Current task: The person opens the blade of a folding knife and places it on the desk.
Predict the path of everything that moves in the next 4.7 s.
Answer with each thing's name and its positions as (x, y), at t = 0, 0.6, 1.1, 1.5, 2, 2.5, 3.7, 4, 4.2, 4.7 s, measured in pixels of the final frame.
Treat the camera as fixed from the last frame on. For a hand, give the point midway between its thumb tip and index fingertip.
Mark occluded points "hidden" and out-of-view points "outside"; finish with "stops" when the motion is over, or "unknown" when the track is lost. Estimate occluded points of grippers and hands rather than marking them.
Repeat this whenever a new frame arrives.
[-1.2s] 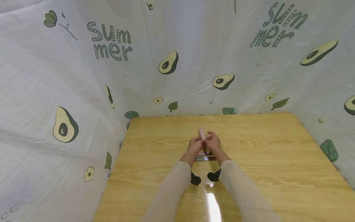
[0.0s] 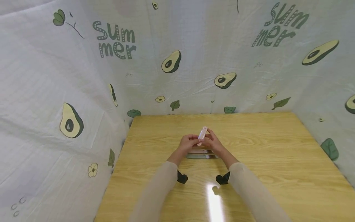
pink folding knife: (202, 135) (203, 143) (201, 150) (202, 154) (202, 155) (202, 156) (204, 162) (203, 162) (201, 161) (200, 155)
left hand: (202, 140) (199, 145) (199, 151) (199, 153) (200, 156) (199, 158) (197, 162) (196, 161) (193, 160) (189, 157)
right hand: (205, 134) (205, 145) (204, 151) (203, 153) (204, 155) (204, 155) (205, 152) (208, 151) (214, 151) (220, 152)

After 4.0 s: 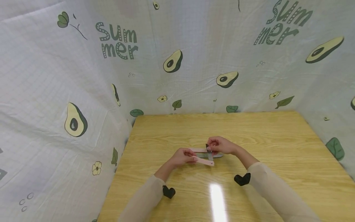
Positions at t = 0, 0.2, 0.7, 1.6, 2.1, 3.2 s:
pink folding knife: (205, 162) (203, 160) (202, 155) (200, 154) (203, 161) (204, 162)
left hand: (198, 160) (195, 159) (191, 156) (188, 156) (192, 162) (189, 159)
right hand: (210, 150) (216, 150) (222, 151) (220, 152) (226, 158) (227, 157)

